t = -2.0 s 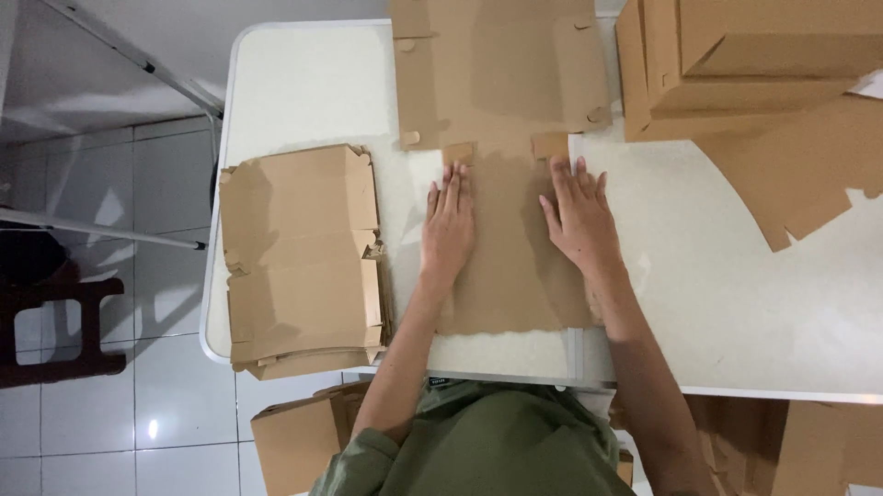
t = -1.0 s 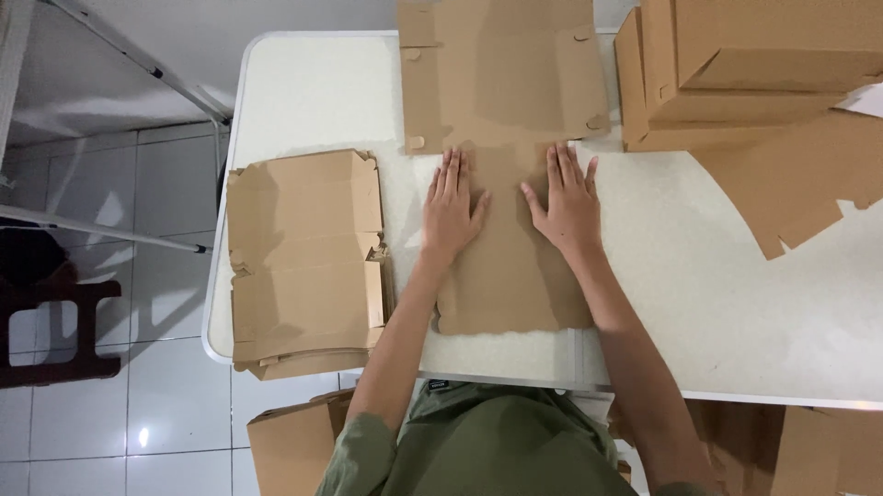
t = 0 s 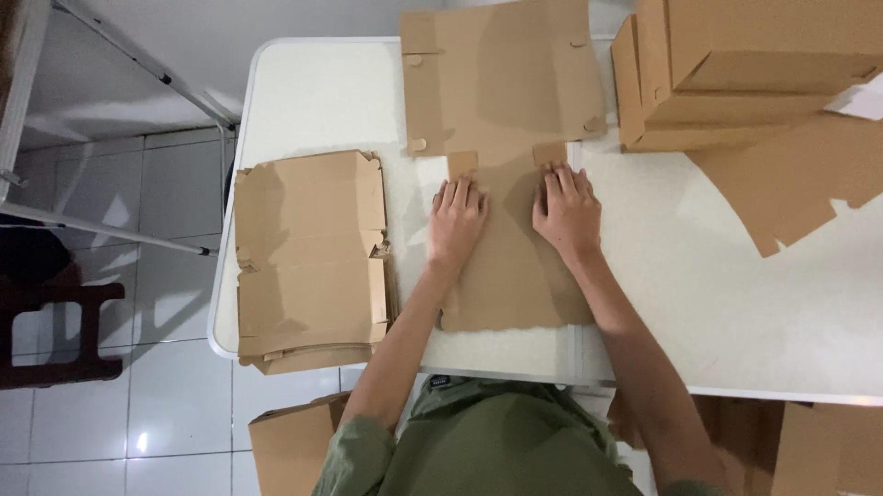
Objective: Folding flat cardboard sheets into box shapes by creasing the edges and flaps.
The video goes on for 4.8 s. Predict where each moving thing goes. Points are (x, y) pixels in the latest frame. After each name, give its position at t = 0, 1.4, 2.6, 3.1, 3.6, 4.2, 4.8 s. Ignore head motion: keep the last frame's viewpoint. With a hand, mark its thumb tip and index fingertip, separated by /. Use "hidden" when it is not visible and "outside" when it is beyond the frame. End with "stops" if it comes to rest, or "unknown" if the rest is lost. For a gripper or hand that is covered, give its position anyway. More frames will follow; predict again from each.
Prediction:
brown cardboard box blank with scalloped edges: (508, 160) (506, 179) (513, 174) (510, 173) (507, 184) (513, 221) (512, 198)
left hand: (486, 199)/(474, 182) (487, 325)/(473, 270) (509, 304)/(509, 265) (480, 318)/(477, 276) (470, 346)/(464, 330) (461, 327)/(465, 311) (482, 195)/(438, 155)
right hand: (539, 189)/(546, 172) (538, 344)/(534, 280) (513, 295)/(514, 265) (562, 313)/(550, 276) (590, 344)/(576, 324) (634, 313)/(649, 312) (539, 185)/(569, 136)

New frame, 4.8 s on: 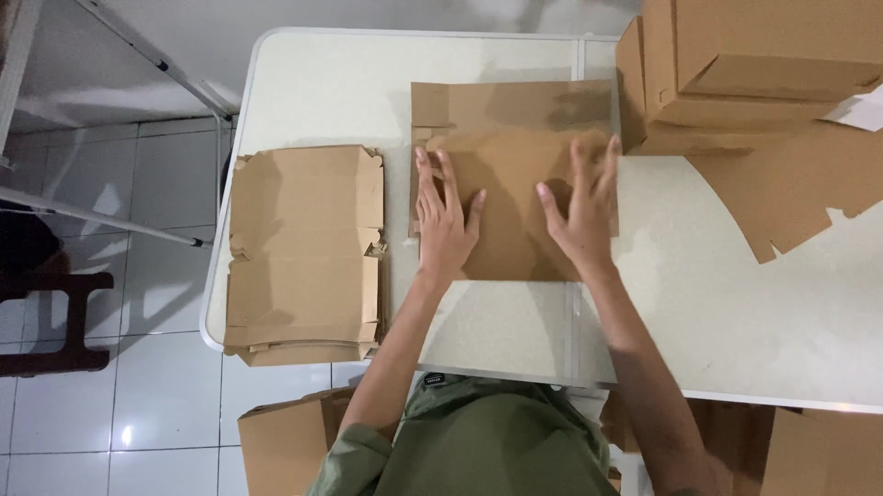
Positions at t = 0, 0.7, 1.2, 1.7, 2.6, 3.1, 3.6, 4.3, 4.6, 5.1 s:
brown cardboard box blank with scalloped edges: (515, 196) (509, 199) (508, 196) (495, 191) (521, 209) (521, 237) (529, 264) (545, 237) (539, 241) (511, 232)
left hand: (485, 191)/(441, 150) (506, 227)/(505, 189) (497, 222)/(479, 185) (523, 268)/(495, 222) (511, 219)/(476, 179) (510, 290)/(483, 235) (474, 271)/(492, 240) (510, 317)/(501, 257) (502, 329)/(485, 261) (493, 305)/(475, 256)
right hand: (542, 183)/(574, 134) (511, 212)/(517, 175) (509, 289)/(522, 241) (517, 207)/(524, 167) (525, 303)/(520, 255) (535, 353)/(545, 300) (477, 399)/(466, 348) (506, 270)/(527, 227) (572, 262)/(596, 248) (598, 270)/(579, 233)

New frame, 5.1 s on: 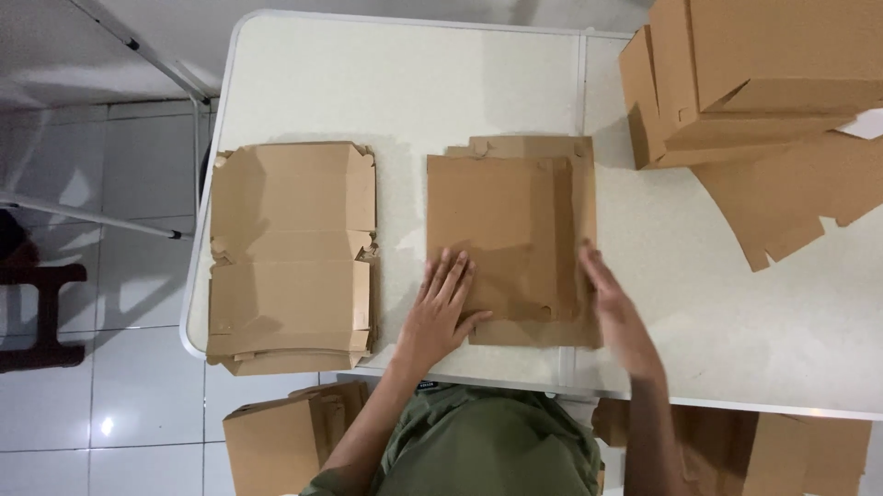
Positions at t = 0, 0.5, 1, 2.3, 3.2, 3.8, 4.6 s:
brown cardboard box blank with scalloped edges: (513, 241) (509, 235) (508, 236) (549, 232) (452, 216) (500, 223) (498, 220)
left hand: (493, 316)/(474, 264) (496, 312)/(476, 263) (499, 309)/(476, 263) (477, 293)/(479, 258) (432, 281)/(425, 318) (510, 307)/(495, 245) (486, 250)/(467, 203)
right hand: (607, 288)/(582, 243) (533, 268)/(552, 224) (526, 176)/(553, 138) (660, 307)/(645, 301) (506, 314)/(507, 261) (581, 265)/(601, 232) (499, 175)/(508, 138)

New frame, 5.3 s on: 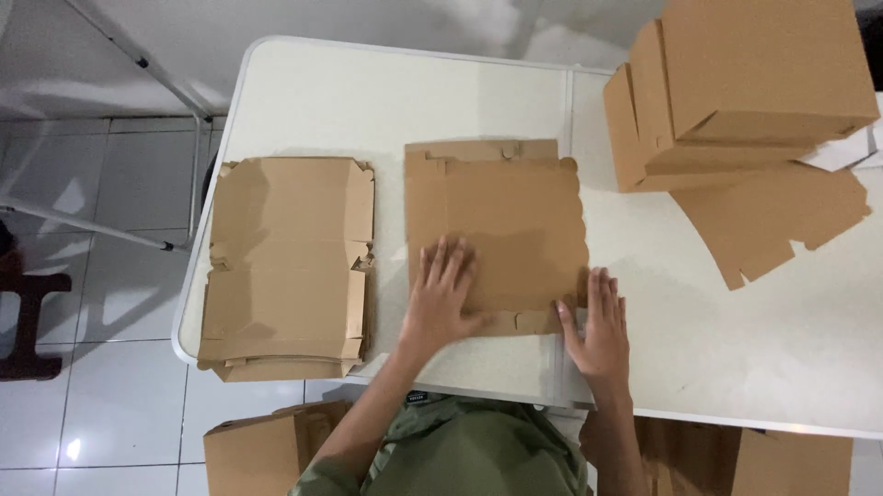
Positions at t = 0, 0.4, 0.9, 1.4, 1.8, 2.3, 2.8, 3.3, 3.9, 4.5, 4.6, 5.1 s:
brown cardboard box blank with scalloped edges: (493, 236) (507, 236) (461, 229) (472, 224) (502, 218) (450, 211) (481, 209) (512, 253) (507, 247) (494, 210) (485, 208) (473, 207)
left hand: (497, 321)/(478, 259) (501, 328)/(493, 253) (394, 252)/(373, 231) (466, 265)/(460, 243) (495, 254)/(511, 238) (320, 210)/(335, 201) (462, 297)/(466, 286) (448, 292)/(452, 307) (439, 260)/(451, 224) (460, 262)/(462, 237) (517, 339)/(516, 297) (542, 342)/(540, 328)
right hand: (560, 307)/(592, 269) (597, 295)/(646, 255) (576, 297)/(620, 264) (581, 308)/(646, 269) (559, 307)/(567, 230) (463, 290)/(463, 244) (594, 252)/(559, 216) (699, 284)/(708, 264) (649, 285)/(661, 267) (586, 287)/(594, 278) (577, 292)/(583, 293) (570, 284)/(571, 294)

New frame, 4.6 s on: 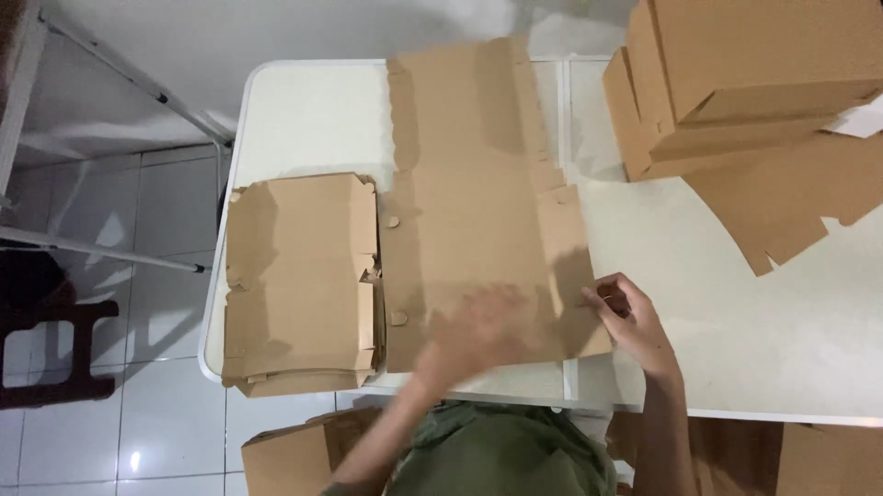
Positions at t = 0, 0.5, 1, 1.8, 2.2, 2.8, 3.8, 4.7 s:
brown cardboard box blank with scalloped edges: (480, 214) (467, 214) (457, 200) (465, 177) (461, 179) (456, 176) (460, 177) (462, 181)
left hand: (523, 343)/(521, 300) (547, 345)/(544, 332) (528, 299)/(518, 319) (524, 322)/(505, 278) (522, 318)/(503, 273) (524, 316)/(509, 270) (524, 321)/(491, 261) (529, 324)/(522, 271)
right hand: (579, 292)/(587, 292) (572, 284)/(574, 294) (557, 272)/(558, 284) (532, 289)/(546, 303) (529, 289)/(540, 300) (528, 291)/(539, 302) (536, 287)/(544, 294) (543, 292)/(552, 302)

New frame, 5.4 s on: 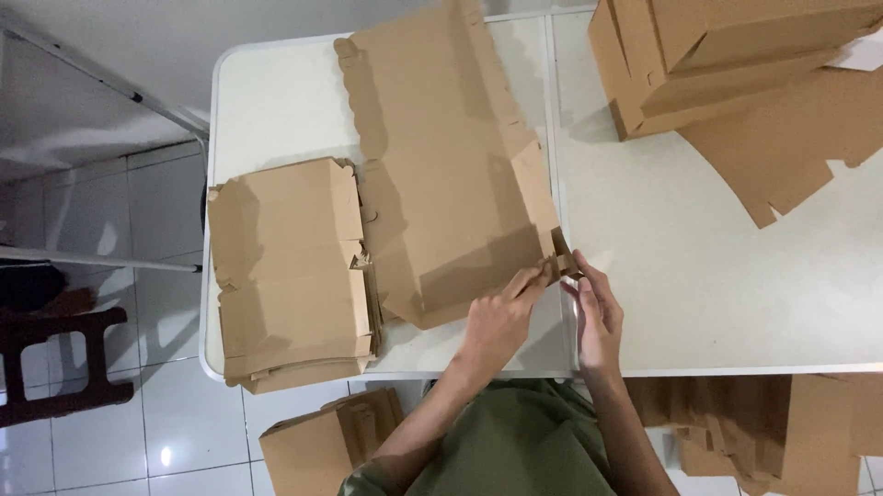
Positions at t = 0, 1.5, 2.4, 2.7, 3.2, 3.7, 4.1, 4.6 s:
brown cardboard box blank with scalloped edges: (448, 172) (447, 171) (451, 169) (473, 167) (468, 154) (471, 155) (465, 153) (475, 152)
left hand: (530, 295)/(546, 276) (552, 298)/(559, 270) (530, 303)/(519, 280) (412, 268)/(406, 265) (425, 274)/(429, 285) (458, 285)/(456, 295) (479, 289)/(476, 298) (466, 285)/(470, 294)
right hand: (583, 279)/(577, 251) (565, 301)/(568, 256) (574, 262)/(593, 280) (602, 253)/(628, 276) (594, 227)/(624, 243) (497, 282)/(503, 287) (496, 290)/(502, 299) (490, 289)/(497, 277)

